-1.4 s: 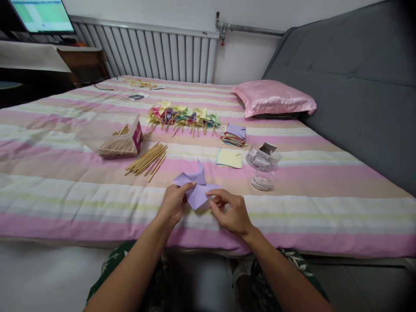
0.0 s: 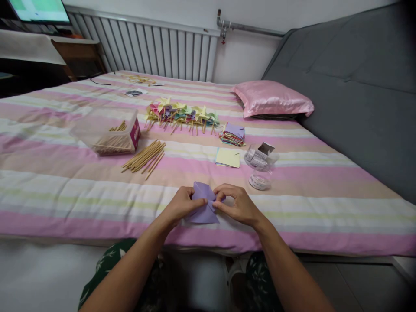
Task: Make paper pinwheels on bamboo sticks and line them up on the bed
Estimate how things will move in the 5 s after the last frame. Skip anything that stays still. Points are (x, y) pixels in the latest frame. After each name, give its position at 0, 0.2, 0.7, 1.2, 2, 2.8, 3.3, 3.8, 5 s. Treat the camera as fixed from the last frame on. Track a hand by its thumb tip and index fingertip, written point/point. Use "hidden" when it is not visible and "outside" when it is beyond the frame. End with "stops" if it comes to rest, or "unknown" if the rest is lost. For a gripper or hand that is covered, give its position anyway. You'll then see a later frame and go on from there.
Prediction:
purple paper pinwheel: (207, 203) (207, 203) (207, 203) (208, 199) (211, 196) (193, 182) (201, 189) (206, 189) (211, 190)
left hand: (209, 201)/(204, 205) (209, 200)/(202, 205) (210, 201)/(203, 206) (209, 198)/(203, 203) (213, 196)/(212, 193) (194, 179)/(192, 176) (202, 187)/(200, 184) (206, 187)/(203, 187) (210, 190)/(207, 193)
right hand: (215, 204)/(219, 208) (215, 204)/(219, 207) (216, 205)/(220, 207) (214, 201)/(217, 188) (214, 194)/(214, 193) (215, 196)/(213, 185) (206, 202)/(203, 200) (211, 193)/(212, 196) (215, 190)/(215, 196)

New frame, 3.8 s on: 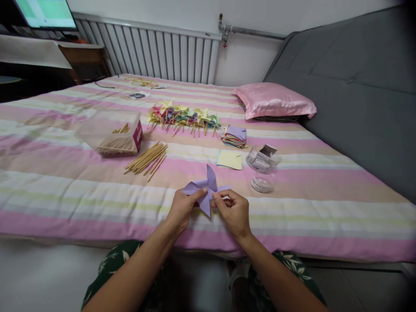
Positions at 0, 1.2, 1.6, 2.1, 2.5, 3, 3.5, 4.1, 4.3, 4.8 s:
purple paper pinwheel: (209, 192) (213, 192) (212, 192) (213, 191) (217, 193) (216, 205) (215, 208) (195, 188) (200, 191) (204, 192)
left hand: (208, 189)/(205, 189) (212, 192)/(209, 195) (211, 191)/(208, 192) (213, 191)/(211, 188) (216, 194)/(215, 195) (218, 202)/(216, 205) (219, 206)/(216, 210) (198, 184)/(194, 190) (202, 187)/(197, 194) (207, 189)/(203, 198)
right hand: (213, 195)/(214, 198) (218, 192)/(218, 198) (216, 194)/(218, 199) (217, 191)/(218, 193) (220, 190)/(222, 194) (216, 202)/(221, 206) (214, 205)/(221, 209) (212, 205)/(208, 196) (205, 207)/(201, 201) (209, 198)/(211, 201)

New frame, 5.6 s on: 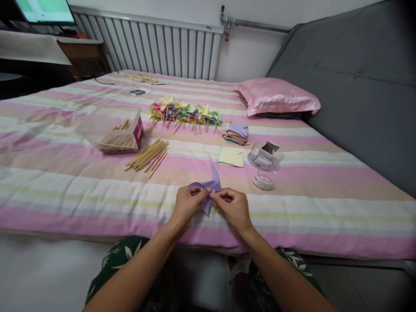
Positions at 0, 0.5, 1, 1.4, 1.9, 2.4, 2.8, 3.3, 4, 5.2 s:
purple paper pinwheel: (209, 189) (212, 190) (213, 190) (212, 191) (211, 197) (213, 198) (213, 198) (210, 196) (202, 188) (212, 189)
left hand: (214, 189)/(210, 195) (216, 190)/(211, 196) (218, 193)/(214, 194) (215, 190)/(212, 192) (212, 195)/(213, 195) (215, 196)/(214, 199) (215, 196)/(214, 199) (214, 194)/(212, 197) (205, 184)/(202, 189) (215, 191)/(213, 189)
right hand: (211, 194)/(213, 199) (213, 194)/(214, 198) (214, 193)/(215, 197) (212, 195)/(214, 199) (222, 191)/(217, 185) (222, 192)/(220, 195) (222, 192)/(220, 195) (231, 183)/(226, 177) (209, 206)/(205, 202) (215, 192)/(216, 198)

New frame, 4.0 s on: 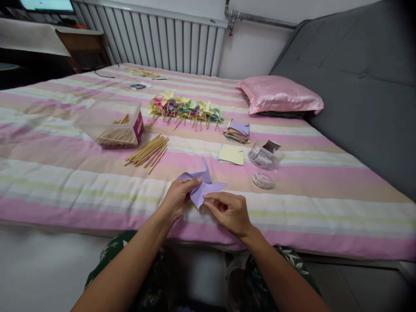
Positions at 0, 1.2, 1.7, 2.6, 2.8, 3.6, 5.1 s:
purple paper pinwheel: (202, 185) (211, 186) (213, 187) (212, 189) (213, 193) (215, 193) (204, 184)
left hand: (205, 181)/(201, 186) (214, 188)/(213, 186) (214, 190)/(214, 190) (212, 188)/(211, 191) (216, 194)/(215, 194) (216, 195)/(215, 195) (202, 183)/(196, 189)
right hand: (208, 203)/(204, 199) (215, 189)/(215, 196) (215, 190)/(216, 197) (223, 187)/(225, 184) (217, 193)/(217, 193) (218, 191)/(217, 193) (257, 184)/(257, 188)

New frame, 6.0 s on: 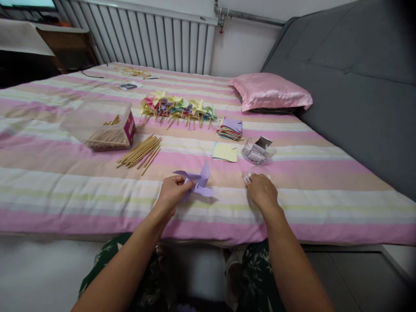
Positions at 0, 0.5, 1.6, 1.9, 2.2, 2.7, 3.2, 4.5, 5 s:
right hand: (250, 183)/(250, 181) (249, 182)/(250, 183) (252, 175)/(251, 177) (251, 175)/(253, 178) (251, 176)/(253, 180) (250, 177)/(254, 180) (250, 176)/(253, 179) (223, 186)/(220, 185) (232, 189)/(221, 182)

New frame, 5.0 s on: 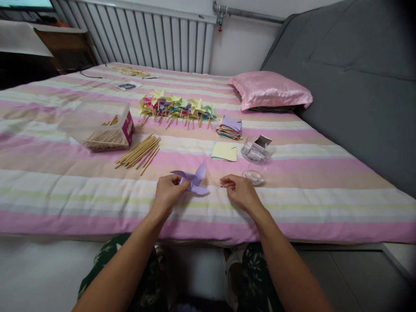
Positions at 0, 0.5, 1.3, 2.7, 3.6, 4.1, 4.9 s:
purple paper pinwheel: (193, 181) (194, 182) (194, 183) (204, 185) stops
small metal pin: (221, 186) (222, 186) (223, 189) (205, 187) (204, 189) (205, 189) hidden
left hand: (190, 183)/(185, 188) (190, 183)/(184, 189) (193, 183)/(182, 189) (206, 186)/(191, 196) (206, 187)/(195, 198) stops
right hand: (231, 188)/(220, 181) (231, 188)/(223, 187) (227, 190)/(223, 191) (207, 187)/(206, 186) (208, 187)/(208, 190) (207, 188)/(210, 183) (206, 188)/(205, 187)

